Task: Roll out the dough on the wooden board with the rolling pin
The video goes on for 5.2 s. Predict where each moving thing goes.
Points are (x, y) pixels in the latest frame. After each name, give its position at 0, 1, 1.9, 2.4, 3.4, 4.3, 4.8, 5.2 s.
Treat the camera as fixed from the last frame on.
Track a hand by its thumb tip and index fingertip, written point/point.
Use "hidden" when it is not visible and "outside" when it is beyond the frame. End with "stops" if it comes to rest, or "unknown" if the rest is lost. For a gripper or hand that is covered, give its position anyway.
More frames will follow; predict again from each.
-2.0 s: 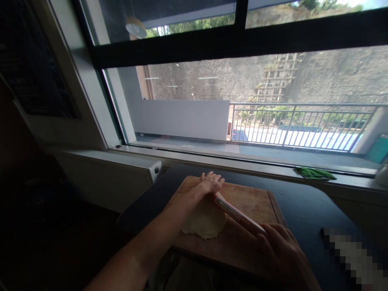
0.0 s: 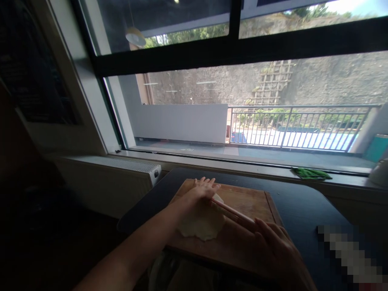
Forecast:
wooden rolling pin with red label: (233, 214) (235, 215) (230, 220) (236, 213) (243, 208) (231, 224) (236, 219) (233, 223)
flat round of pale dough: (202, 220) (202, 220) (202, 220) (202, 220) (197, 214) (199, 219) stops
left hand: (220, 186)/(215, 180) (222, 183)/(216, 175) (214, 187)/(214, 181) (228, 171)/(226, 172) (190, 192)/(191, 190) (210, 198)/(209, 192) (221, 180)/(217, 177) (214, 191)/(210, 184)
right hand: (259, 237)/(255, 221) (260, 236)/(257, 223) (256, 242)/(252, 229) (258, 237)/(257, 222) (261, 236)/(262, 228) (256, 246)/(254, 234) (256, 241)/(257, 230) (255, 243)/(256, 234)

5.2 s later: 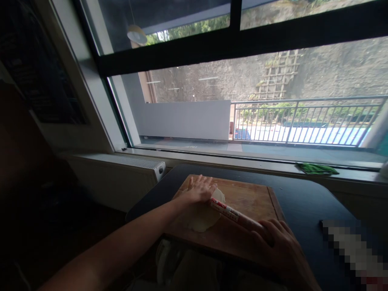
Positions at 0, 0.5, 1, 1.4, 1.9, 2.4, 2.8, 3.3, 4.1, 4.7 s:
wooden rolling pin with red label: (235, 216) (235, 215) (238, 212) (231, 220) (237, 209) (232, 214) (235, 211) (237, 208) (244, 215) (242, 216)
left hand: (216, 185)/(212, 179) (217, 184)/(215, 178) (226, 171)/(221, 168) (210, 192)/(206, 181) (221, 170)/(215, 167) (211, 185)/(206, 177) (218, 174)/(215, 167) (219, 175)/(213, 170) (224, 190)/(224, 181) (220, 192)/(217, 183)
right hand: (256, 235)/(257, 227) (256, 234)/(258, 226) (260, 228)/(260, 227) (259, 233)/(258, 230) (261, 227)/(260, 218) (261, 228)/(258, 225) (262, 227)/(259, 221) (262, 227)/(263, 216) (274, 228)/(272, 222) (266, 229)/(265, 222)

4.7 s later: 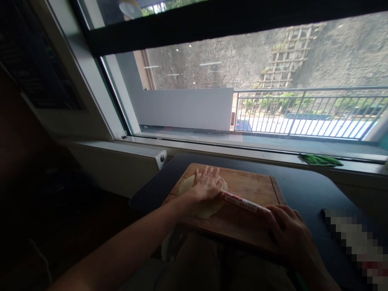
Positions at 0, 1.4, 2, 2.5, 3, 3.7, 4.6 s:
wooden rolling pin with red label: (244, 204) (249, 192) (250, 194) (233, 203) (239, 203) (240, 200) (233, 195)
flat round of pale dough: (204, 202) (204, 202) (207, 189) (202, 198) stops
left hand: (222, 181)/(219, 172) (214, 162)/(211, 167) (206, 170)/(207, 167) (210, 174)/(210, 168) unknown
right hand: (267, 217)/(266, 210) (268, 215)/(269, 205) (268, 220)/(266, 210) (261, 228)/(258, 214) (263, 226)/(260, 212) (263, 223)/(262, 209) (255, 212)/(250, 199)

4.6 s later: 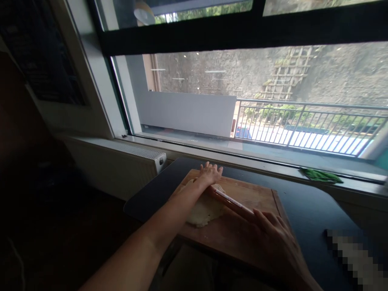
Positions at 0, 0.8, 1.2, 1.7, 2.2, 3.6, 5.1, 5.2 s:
wooden rolling pin with red label: (235, 206) (234, 208) (229, 215) (231, 211) (238, 203) (229, 211) (239, 200) (241, 203)
left hand: (223, 170)/(220, 172) (222, 171)/(218, 168) (217, 180)/(213, 175) (218, 178)/(215, 176) (227, 164)/(221, 166) (217, 178)/(215, 172) (210, 187)/(209, 182) (211, 187)/(209, 185)
right hand: (259, 227)/(254, 212) (254, 228)/(250, 215) (251, 234)/(247, 222) (254, 233)/(249, 220) (259, 225)/(257, 213) (250, 233)/(245, 220) (255, 227)/(253, 214) (256, 228)/(255, 216)

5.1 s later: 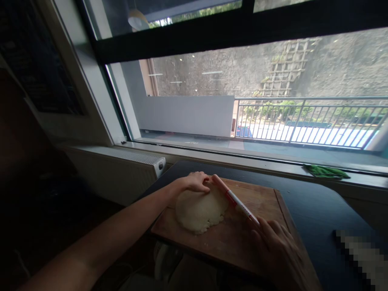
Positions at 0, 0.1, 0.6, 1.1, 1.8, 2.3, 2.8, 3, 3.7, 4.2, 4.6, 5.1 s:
wooden rolling pin with red label: (238, 204) (240, 206) (228, 212) (241, 215) (240, 209) (231, 221) (231, 218) (231, 219) (230, 219) (230, 213) (232, 212) (227, 219)
flat round of pale dough: (201, 209) (200, 207) (198, 216) stops
left hand: (208, 190)/(207, 186) (210, 191)/(208, 188) (194, 179)/(194, 181) (231, 182)/(229, 185) (226, 180)/(223, 176) (215, 190)/(216, 188) (212, 186)/(210, 182) (213, 192)/(208, 184) (208, 194)/(206, 182) (212, 180)/(210, 174) (214, 176)/(209, 170) (207, 192)/(210, 182)
right hand: (256, 231)/(254, 218) (258, 233)/(255, 219) (253, 242)/(247, 227) (259, 234)/(254, 223) (265, 235)/(262, 219) (259, 239)/(254, 223) (257, 240)/(254, 223) (257, 240)/(255, 221) (258, 237)/(256, 222) (257, 239)/(255, 223) (260, 236)/(259, 220) (254, 243)/(250, 227)

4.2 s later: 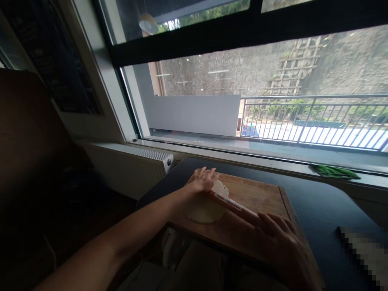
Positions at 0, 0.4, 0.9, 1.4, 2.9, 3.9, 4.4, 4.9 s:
wooden rolling pin with red label: (235, 206) (237, 205) (232, 211) (238, 205) (237, 203) (249, 196) (208, 197) (190, 194)
flat round of pale dough: (206, 205) (206, 205) (206, 205) (206, 205) (206, 205) (206, 196) (205, 205) (205, 205)
left hand: (218, 175)/(216, 170) (220, 171)/(215, 167) (213, 185)/(216, 177) (229, 169)/(224, 165) (221, 163)/(220, 162) (205, 175)/(204, 174) (191, 194)/(196, 186) (175, 204)/(179, 193)
right hand: (260, 229)/(259, 215) (263, 227)/(263, 213) (257, 233)/(254, 218) (263, 228)/(261, 214) (258, 229)/(257, 214) (270, 224)/(273, 215) (228, 208)/(228, 210) (200, 176)/(203, 172)

